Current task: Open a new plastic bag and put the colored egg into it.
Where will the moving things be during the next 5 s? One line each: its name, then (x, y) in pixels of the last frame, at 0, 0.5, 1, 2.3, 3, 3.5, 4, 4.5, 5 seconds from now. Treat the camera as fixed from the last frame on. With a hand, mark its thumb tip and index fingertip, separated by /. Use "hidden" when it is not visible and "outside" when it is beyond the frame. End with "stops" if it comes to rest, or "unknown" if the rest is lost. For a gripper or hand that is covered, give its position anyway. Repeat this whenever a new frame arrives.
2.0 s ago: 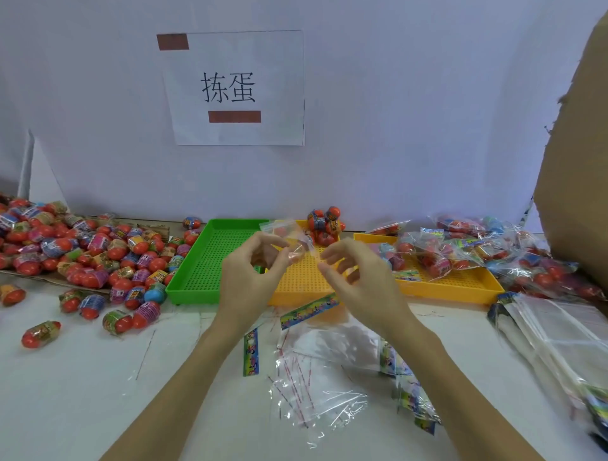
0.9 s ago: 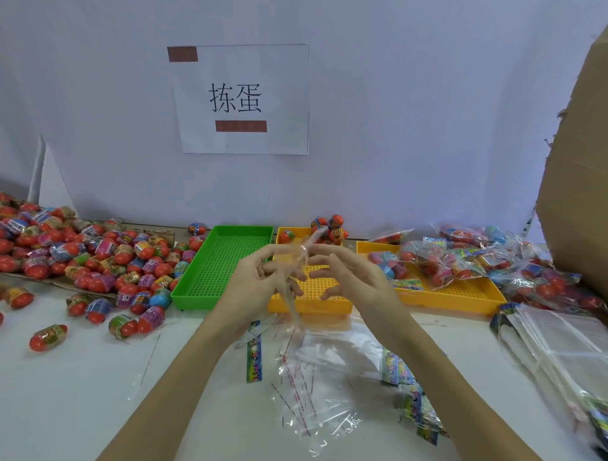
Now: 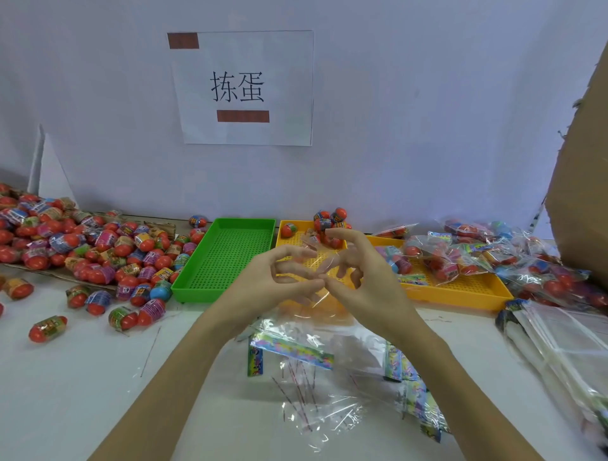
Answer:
clear plastic bag with colorful header: (302, 309) (292, 308) (291, 310) (276, 260) (296, 276) (301, 296) (307, 302) (300, 295) (276, 263)
red egg with gold wrapper: hidden hidden hidden hidden (329, 233) (311, 248) (302, 269) (289, 292) (265, 264)
left hand: (326, 278)/(320, 257) (323, 282)/(324, 265) (329, 286)/(321, 256) (270, 247)/(272, 247) (296, 261)/(296, 254) (316, 271)/(315, 254) (322, 275)/(319, 256) (315, 263)/(307, 266) (271, 233)/(262, 241)
right hand: (320, 277)/(326, 234) (337, 271)/(330, 260) (317, 277)/(318, 239) (313, 263)/(296, 242) (337, 231)/(336, 219) (320, 251)/(319, 235) (317, 255)/(308, 257) (317, 257)/(309, 250) (290, 286)/(286, 291)

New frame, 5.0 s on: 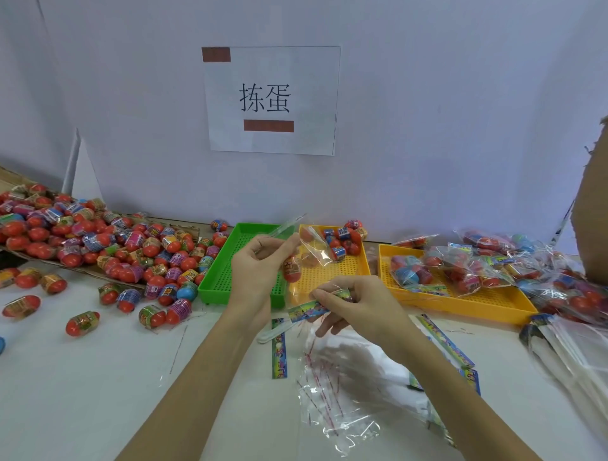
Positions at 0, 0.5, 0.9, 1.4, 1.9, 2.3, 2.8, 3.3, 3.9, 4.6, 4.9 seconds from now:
clear plastic bag with colorful header: (302, 268) (315, 276) (290, 268) (293, 271) (330, 290) (344, 309) (335, 312) (335, 316) (317, 298) (311, 299) (310, 301)
red egg with gold wrapper: (292, 269) (307, 277) (282, 273) (282, 278) (315, 296) (329, 311) (324, 315) (325, 317) (308, 305) (302, 310) (301, 311)
red egg with gold wrapper: hidden hidden hidden hidden (363, 251) (364, 247) (354, 264) (348, 299) (327, 305) (321, 310) (320, 310)
red egg with blue wrapper: hidden hidden hidden hidden (338, 250) (338, 250) (338, 250) (338, 250) (338, 250) (336, 255) (355, 247)
left hand: (298, 239)/(289, 246) (314, 246)/(307, 241) (289, 249)/(280, 240) (285, 252)/(273, 237) (330, 272)/(318, 248) (350, 286)/(344, 255) (355, 284)/(338, 235) (359, 285)/(345, 243) (330, 264)/(318, 239) (321, 270)/(301, 230) (319, 268)/(306, 247)
right hand: (316, 291)/(311, 296) (323, 278)/(321, 270) (338, 271)/(325, 264) (315, 262)/(306, 251) (365, 248)/(362, 235) (369, 255)/(370, 235) (355, 276)/(347, 258) (352, 279)/(345, 280) (361, 271)/(350, 258) (346, 266)/(327, 243) (340, 247)/(343, 235)

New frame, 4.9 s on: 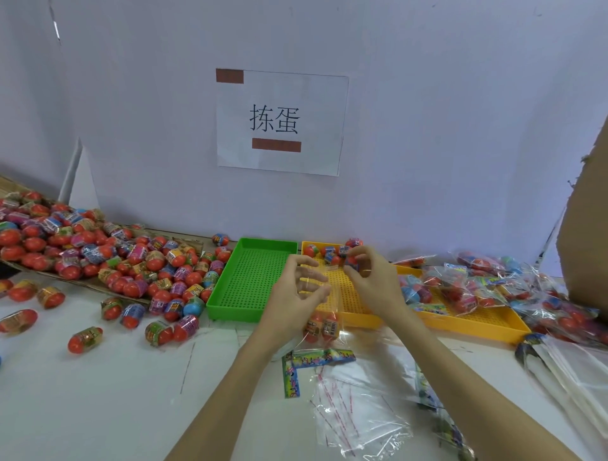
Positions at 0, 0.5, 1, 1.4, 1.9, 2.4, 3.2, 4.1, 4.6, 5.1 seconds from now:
clear plastic bag with colorful header: (321, 318) (326, 320) (326, 325) (339, 333) (354, 317) (349, 327) (354, 331) (344, 307) (331, 313) (327, 309)
red egg with gold wrapper: (313, 329) (315, 330) (318, 337) (330, 344) (352, 331) (340, 336) (346, 338) (336, 320) (320, 325) (317, 325)
red egg with gold wrapper: (331, 328) (333, 330) (337, 337) (350, 342) (368, 326) (357, 335) (362, 338) (353, 317) (338, 323) (336, 323)
red egg with blue wrapper: (361, 265) (364, 261) (341, 276) (351, 269) (376, 260) (360, 280) (356, 290) (333, 298) (318, 302) (317, 302)
left hand: (330, 286)/(317, 265) (319, 271)/(322, 266) (328, 269)/(322, 256) (321, 276)/(324, 277) (354, 292)/(356, 298) (351, 302)/(351, 294) (362, 305)/(360, 298) (337, 282)/(323, 254) (324, 281)/(320, 281) (323, 281)/(319, 280)
right hand: (346, 265)/(349, 254) (367, 270)/(372, 251) (342, 286)/(343, 264) (349, 281)/(353, 256) (373, 268)/(378, 250) (361, 283)/(360, 263) (360, 284)/(362, 278) (369, 278)/(353, 271) (359, 266)/(349, 252) (342, 263)/(345, 247)

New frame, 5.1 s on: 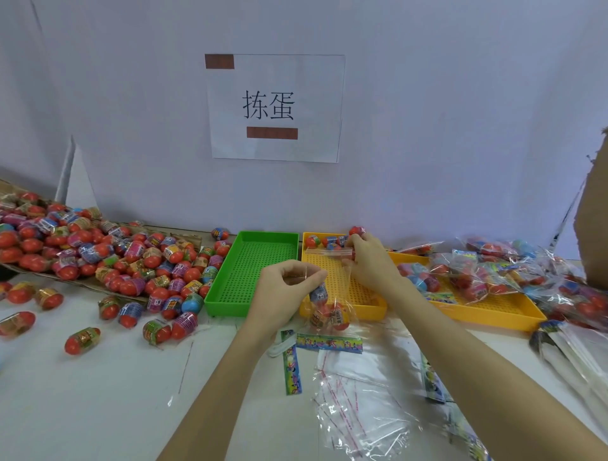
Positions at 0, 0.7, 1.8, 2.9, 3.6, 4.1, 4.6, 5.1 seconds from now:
clear plastic bag with colorful header: (329, 302) (337, 317) (343, 320) (353, 337) (340, 312) (340, 310) (343, 310) (355, 313)
red egg with gold wrapper: (319, 318) (326, 331) (333, 335) (342, 341) (328, 326) (328, 324) (331, 325) (346, 325)
red egg with gold wrapper: (339, 317) (346, 332) (354, 336) (361, 350) (347, 330) (347, 326) (350, 327) (366, 326)
red egg with blue wrapper: (318, 296) (330, 304) (333, 306) (350, 319) (332, 302) (332, 300) (335, 300) (345, 301)
red egg with pink wrapper: (350, 250) (380, 249) (354, 306) (369, 322) (352, 300) (351, 298) (355, 299) (364, 298)
left hand: (324, 273)/(320, 272) (333, 276)/(335, 279) (327, 266)/(335, 276) (352, 285)/(372, 284) (316, 268)/(332, 270) (315, 266)/(331, 266) (319, 267)/(333, 264) (320, 269)/(337, 275)
right hand: (345, 253)/(348, 237) (392, 250)/(383, 238) (357, 286)/(347, 283) (361, 278)/(362, 276) (455, 246)/(453, 250) (376, 292)/(371, 290) (373, 276)/(363, 279) (376, 278)/(372, 281)

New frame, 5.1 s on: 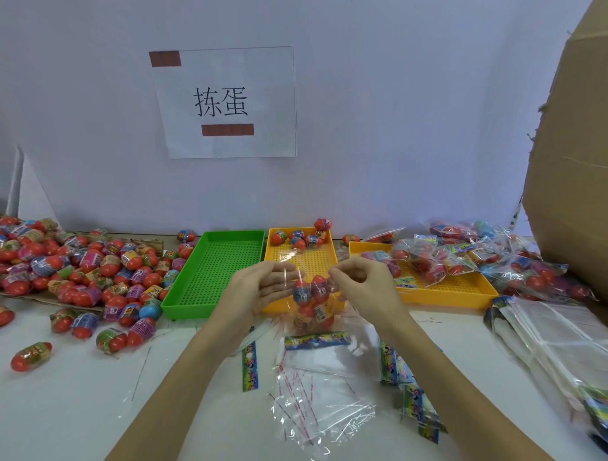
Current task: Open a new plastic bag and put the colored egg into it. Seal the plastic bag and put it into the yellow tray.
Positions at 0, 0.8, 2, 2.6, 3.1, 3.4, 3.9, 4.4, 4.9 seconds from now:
clear plastic bag with colorful header: (313, 304) (315, 303) (313, 301) (315, 298) (316, 300) (319, 296) (296, 287) (339, 271) (399, 249)
red egg with gold wrapper: (304, 317) (303, 317) (301, 311) (303, 307) (305, 311) (309, 305) (286, 300) (326, 279) hidden
red egg with gold wrapper: (323, 317) (323, 314) (321, 312) (322, 307) (324, 308) (328, 303) (306, 296) (347, 282) hidden
red egg with blue wrapper: (302, 294) (303, 290) (303, 288) (305, 282) (303, 288) (305, 283) (284, 276) (330, 254) hidden
red egg with pink wrapper: (320, 289) (322, 286) (322, 288) (323, 282) (321, 282) (322, 276) (302, 272) (349, 258) hidden
left hand: (276, 263)/(293, 269) (283, 275)/(289, 267) (273, 277)/(289, 276) (289, 282)/(291, 269) (291, 273)/(288, 253) (295, 281)/(293, 268) (273, 270)/(276, 261) (276, 266)/(277, 257) (283, 271)/(286, 268)
right hand: (332, 268)/(328, 272) (336, 271)/(331, 271) (349, 275)/(334, 274) (335, 274)/(331, 266) (332, 272)/(325, 262) (334, 265)/(328, 253) (350, 256)/(338, 257) (359, 244)/(352, 254) (430, 238)/(433, 233)

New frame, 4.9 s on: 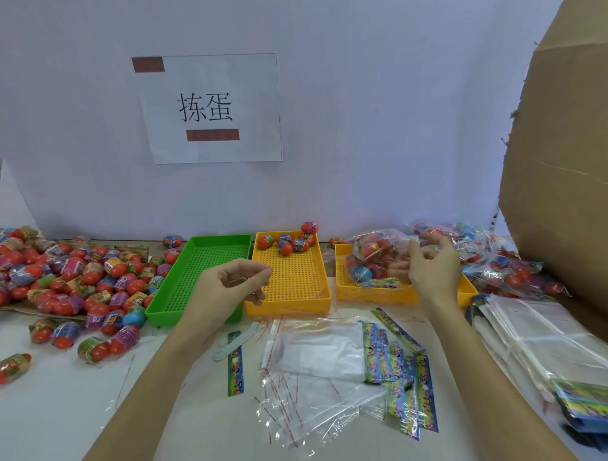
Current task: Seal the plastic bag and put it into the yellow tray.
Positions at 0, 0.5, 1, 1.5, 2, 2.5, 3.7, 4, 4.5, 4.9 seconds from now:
clear plastic bag with colorful header: (325, 350) (336, 349) (327, 337) (313, 282) (297, 314) (303, 309) (283, 303) (288, 324) (284, 329) (282, 308)
left hand: (267, 275)/(271, 272) (318, 376)/(326, 340) (306, 304)/(303, 323) (280, 272)/(280, 280) (288, 270)/(278, 290) (287, 266)/(279, 250) (237, 239)/(285, 259) (315, 318)/(306, 273) (309, 315)/(306, 301) (306, 299)/(309, 289)
right hand: (412, 240)/(415, 235) (323, 282)/(329, 305) (313, 309)/(309, 310) (332, 266)/(324, 277) (292, 274)/(285, 264) (294, 271)/(296, 264) (305, 277)/(317, 279) (295, 275)/(301, 276) (288, 277)/(285, 279) (315, 254)/(302, 273)

